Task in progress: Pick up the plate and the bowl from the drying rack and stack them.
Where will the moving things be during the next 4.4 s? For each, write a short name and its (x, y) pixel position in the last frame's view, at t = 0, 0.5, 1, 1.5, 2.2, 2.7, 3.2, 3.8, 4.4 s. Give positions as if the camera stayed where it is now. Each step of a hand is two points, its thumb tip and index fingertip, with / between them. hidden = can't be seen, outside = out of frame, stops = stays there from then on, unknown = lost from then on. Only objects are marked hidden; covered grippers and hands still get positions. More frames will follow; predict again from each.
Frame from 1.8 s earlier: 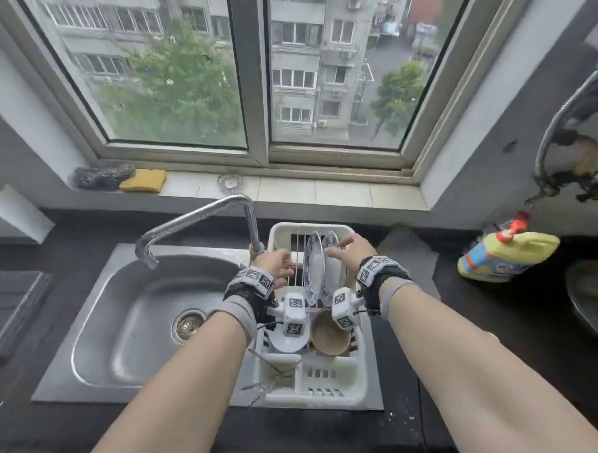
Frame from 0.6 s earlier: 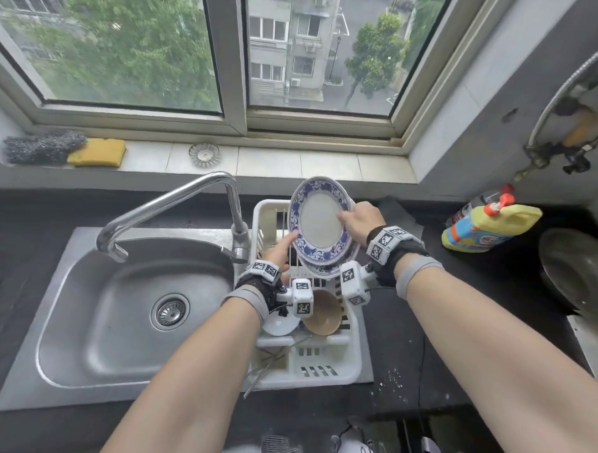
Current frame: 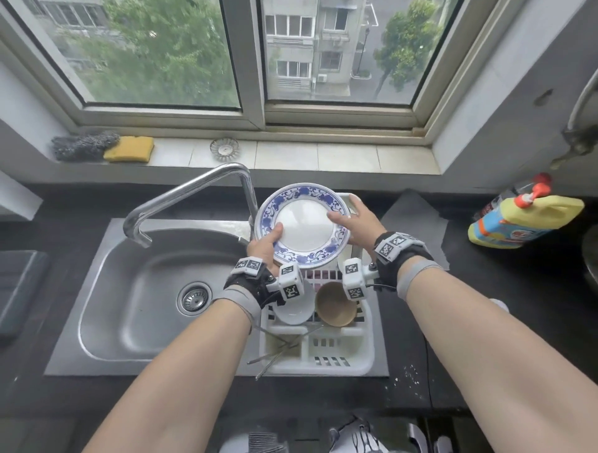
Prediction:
blue-patterned plate: (304, 225) (286, 252) (300, 232) (292, 275) (259, 312) (283, 295) (284, 296) (289, 302) (292, 303)
blue-patterned plate: (261, 219) (252, 234) (275, 218) (253, 228) hidden hidden hidden hidden hidden
cream plate with dark rim: hidden (345, 238) (344, 218) (299, 234) (245, 271) (261, 258) (270, 261) (255, 276) (255, 283)
small white bowl: (293, 306) (293, 306) (293, 306) (293, 306) (294, 303) (334, 239) (281, 247) (255, 263) (255, 272)
brown bowl: (336, 304) (336, 304) (336, 304) (336, 304) (336, 304) (336, 304) (336, 304) (336, 304) (318, 302)
left hand: (287, 228)/(282, 235) (271, 243)/(265, 246) (278, 213)/(276, 244) (280, 235)/(280, 243) (227, 275)/(239, 277) (242, 259)/(252, 266) (255, 258)/(260, 266) (235, 277)/(240, 286) (233, 285)/(234, 296)
right hand: (330, 218)/(350, 198) (358, 236)/(368, 225) (376, 217)/(373, 214) (323, 243)/(328, 229) (304, 288)/(308, 295) (354, 254)/(352, 261) (306, 248)/(302, 254) (334, 270)/(336, 281) (339, 294)/(340, 299)

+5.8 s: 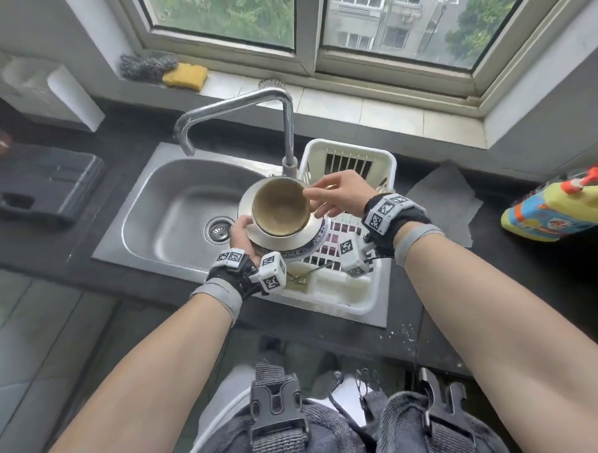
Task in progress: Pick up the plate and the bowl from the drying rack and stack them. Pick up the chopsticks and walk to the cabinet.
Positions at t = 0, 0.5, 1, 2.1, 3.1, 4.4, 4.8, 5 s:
blue-patterned plate: (304, 249) (283, 271) (249, 294) (254, 310) outside outside outside outside
cream plate with dark rim: (279, 220) (239, 263) (204, 279) (217, 286) outside hidden outside outside
small white bowl: (278, 236) (240, 286) (203, 303) (213, 311) hidden hidden hidden hidden
brown bowl: (281, 206) (236, 256) (194, 275) (209, 283) outside hidden hidden hidden
bunch of metal chopsticks: (304, 275) (304, 275) (282, 280) (328, 249) outside hidden hidden hidden
left hand: (260, 219)/(271, 227) (215, 271)/(223, 285) (182, 287)/(177, 306) (194, 290)/(189, 308) outside unknown
right hand: (305, 190)/(309, 195) (326, 271)/(321, 265) (276, 301)/(270, 263) (324, 241)/(317, 258) outside unknown

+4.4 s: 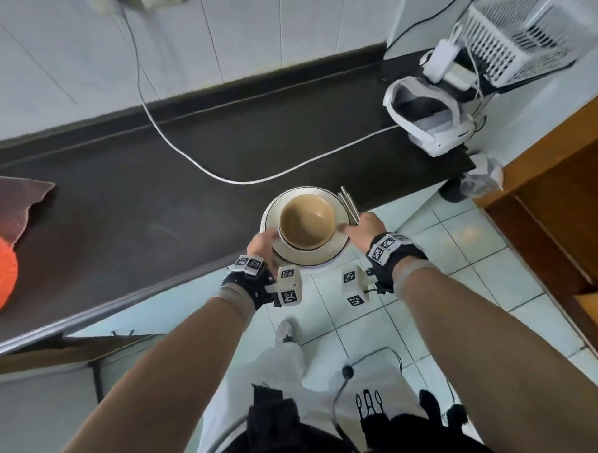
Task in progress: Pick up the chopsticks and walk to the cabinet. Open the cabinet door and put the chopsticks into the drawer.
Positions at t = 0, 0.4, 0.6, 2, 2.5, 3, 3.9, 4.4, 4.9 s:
blue-patterned plate: (308, 267) (323, 238) (327, 229) (323, 209) stops
cream plate with dark rim: (306, 229) (318, 205) (321, 197) (321, 185) stops
brown bowl: (306, 221) (320, 196) (321, 187) (320, 174) stops
bunch of metal chopsticks: (349, 206) (352, 182) (349, 173) (365, 230) (356, 236) (422, 290) (487, 285) (368, 236) (351, 226)
pale cabinet door with dark edge: (411, 207) (411, 207) (411, 207) (411, 207) (387, 217) (439, 224) (461, 216) stops
left hand: (285, 233)/(286, 237) (301, 208)/(293, 215) (305, 210)/(303, 213) (333, 247)/(334, 247) (332, 252)/(333, 250) (431, 249)/(435, 258) (476, 253)/(469, 256) (348, 244)/(343, 243) (340, 253)/(332, 254)
right hand: (337, 226)/(350, 232) (344, 198)/(355, 201) (346, 189)/(354, 192) (369, 239)/(371, 241) (362, 242)/(357, 232) (434, 295)/(417, 279) (487, 293)/(501, 301) (375, 242)/(361, 224) (361, 230)/(349, 217)

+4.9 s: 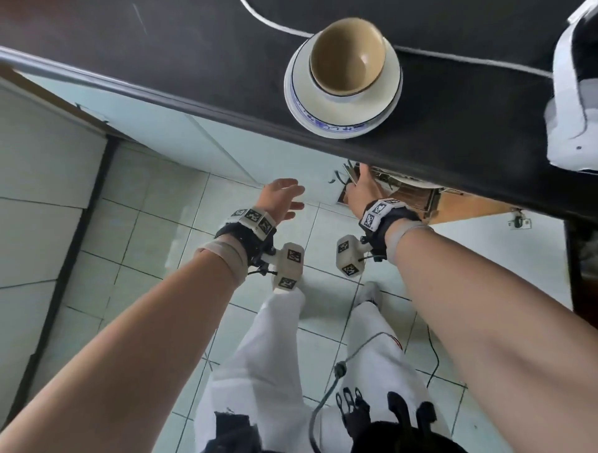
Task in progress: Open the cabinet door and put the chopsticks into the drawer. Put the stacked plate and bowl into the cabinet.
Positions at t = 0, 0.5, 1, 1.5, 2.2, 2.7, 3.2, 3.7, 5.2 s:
bunch of metal chopsticks: (352, 173) (321, 243) (271, 226) (233, 199) (330, 226) (326, 243) (369, 203) (394, 188) hidden
pale cabinet door with dark edge: (276, 159) (239, 168) (220, 188) (202, 191) (196, 185) stops
left hand: (302, 188)/(298, 184) (291, 212)/(277, 209) (193, 247)/(196, 227) (152, 233)/(144, 219) (318, 249)/(315, 262) (311, 243)/(311, 252) (336, 197)/(332, 194) (332, 202)/(333, 208) (286, 80)/(291, 109)
right hand: (356, 185)/(359, 160) (333, 248)/(305, 234) (274, 232)/(285, 243) (232, 207)/(239, 236) (326, 214)/(341, 228) (331, 234)/(339, 248) (389, 208)/(390, 220) (414, 198)/(412, 203) (397, 128)/(379, 141)

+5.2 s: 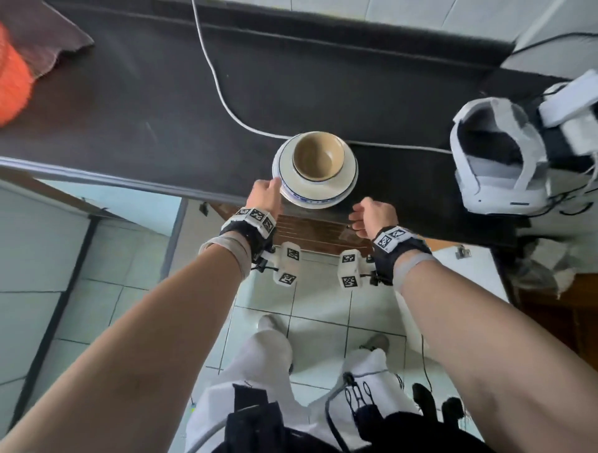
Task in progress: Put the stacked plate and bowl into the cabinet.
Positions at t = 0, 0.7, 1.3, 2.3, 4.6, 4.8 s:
blue-patterned plate: (311, 200) (314, 206) (276, 279) (293, 274) (297, 209) (296, 208)
blue-patterned plate: (311, 205) (313, 215) (280, 281) (295, 277) (299, 213) (298, 212)
cream plate with dark rim: (317, 173) (313, 171) (271, 238) (288, 248) hidden hidden
brown bowl: (318, 156) (313, 158) (267, 229) (285, 242) hidden hidden
left hand: (281, 177)/(284, 194) (304, 147)/(277, 162) (254, 232)/(225, 236) (276, 243)/(260, 248) (285, 214)/(287, 216) (283, 215)/(284, 211)
right hand: (361, 200)/(350, 209) (324, 148)/(351, 149) (280, 232)/(311, 212) (291, 244)/(318, 232) (312, 211)/(313, 215) (313, 210)/(310, 216)

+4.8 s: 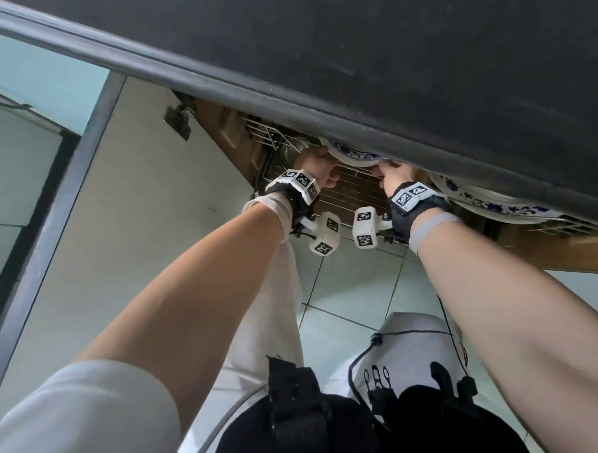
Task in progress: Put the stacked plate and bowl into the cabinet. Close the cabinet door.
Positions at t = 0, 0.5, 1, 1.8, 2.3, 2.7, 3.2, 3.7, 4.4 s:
pale cabinet door with dark edge: (575, 291) (575, 291) (575, 291) (575, 291) (575, 291) (575, 291) (523, 309) (488, 278) (474, 246)
pale cabinet door with dark edge: (121, 210) (121, 210) (157, 211) (246, 199) (297, 185) (256, 173) stops
left hand: (329, 163)/(330, 157) (307, 218)/(307, 195) (107, 339)/(14, 285) (215, 282)/(207, 321) (389, 207)/(359, 193) outside/(568, 283) outside (530, 156)/(533, 88) (473, 140)/(484, 107)
right hand: (384, 163)/(378, 172) (388, 227)/(384, 223) (299, 349)/(292, 338) (234, 418)/(246, 341) (461, 247)/(449, 241) outside outside (592, 317)/(597, 342) (557, 263)/(546, 225)

